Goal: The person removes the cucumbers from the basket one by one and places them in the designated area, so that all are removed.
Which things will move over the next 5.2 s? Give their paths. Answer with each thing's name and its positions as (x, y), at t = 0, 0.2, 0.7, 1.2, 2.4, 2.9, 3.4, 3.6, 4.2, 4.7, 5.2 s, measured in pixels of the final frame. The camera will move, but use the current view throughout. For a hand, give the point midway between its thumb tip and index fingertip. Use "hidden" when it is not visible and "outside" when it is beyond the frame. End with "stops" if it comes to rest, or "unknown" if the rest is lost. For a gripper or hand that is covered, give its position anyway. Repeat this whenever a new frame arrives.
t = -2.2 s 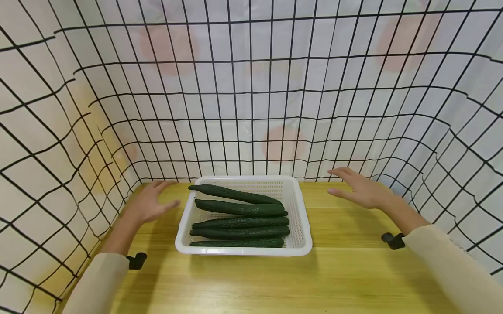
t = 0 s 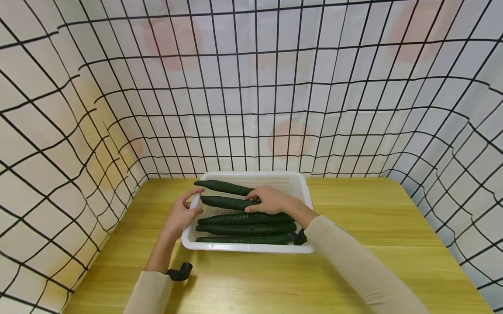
dark green cucumber: (244, 204) (244, 205) (244, 202) (251, 190) (330, 180) (350, 186) (354, 194) (352, 195) (352, 200) stops
right hand: (249, 205) (249, 206) (249, 201) (259, 190) (335, 180) (354, 186) (353, 194) (351, 196) (351, 197) (344, 184) (318, 172)

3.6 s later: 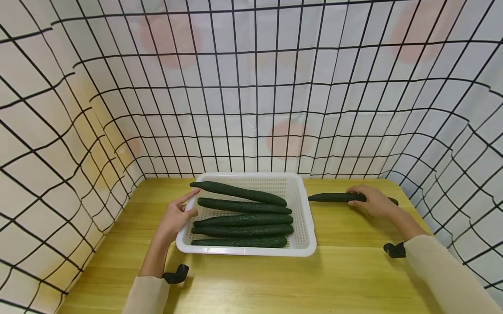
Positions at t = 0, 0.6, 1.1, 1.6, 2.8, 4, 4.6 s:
right hand: (350, 197) (350, 199) (344, 185) (317, 174) (257, 178) (249, 195) (250, 194)

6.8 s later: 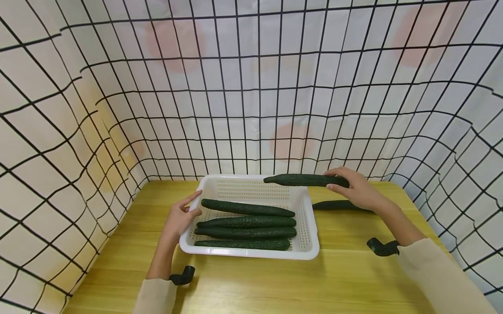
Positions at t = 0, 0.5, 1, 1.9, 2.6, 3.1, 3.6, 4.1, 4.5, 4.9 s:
dark green cucumber: (317, 181) (341, 186) (361, 195) (366, 210) (365, 213) stops
right hand: (329, 180) (354, 186) (375, 196) (366, 210) (362, 213) (353, 199) (325, 184) (298, 177) (277, 176) (264, 182)

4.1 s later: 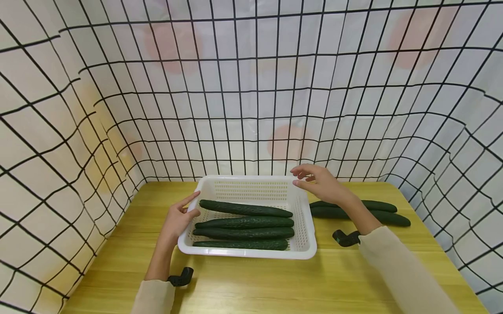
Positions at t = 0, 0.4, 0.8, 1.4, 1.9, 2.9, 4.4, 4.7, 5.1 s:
dark green cucumber: (246, 209) (246, 209) (246, 209) (246, 209) (246, 209) (245, 209) (252, 182) (270, 184) (290, 187)
right hand: (295, 177) (274, 176) (262, 183) (250, 191) (247, 199) (246, 210) (259, 182) (276, 185) (296, 187)

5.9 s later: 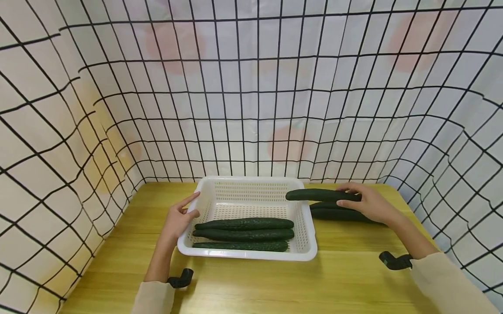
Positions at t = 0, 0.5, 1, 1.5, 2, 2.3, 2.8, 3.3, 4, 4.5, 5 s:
dark green cucumber: (335, 196) (358, 203) (361, 219) stops
right hand: (340, 195) (362, 203) (359, 219) (357, 223) (356, 221) (346, 208) (319, 194) (292, 186) (263, 187) (252, 197) (249, 210)

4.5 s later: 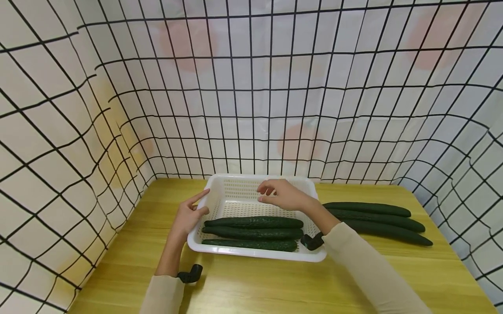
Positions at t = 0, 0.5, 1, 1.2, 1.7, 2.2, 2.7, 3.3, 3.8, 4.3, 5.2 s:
dark green cucumber: (254, 222) (254, 222) (254, 222) (254, 222) (254, 218) (258, 206) (262, 196) (267, 183) (291, 185) (316, 191) (364, 206)
right hand: (261, 196) (258, 209) (259, 219) (259, 222) (259, 219) (260, 206) (264, 197) (272, 184) (297, 186) (322, 191) (370, 207)

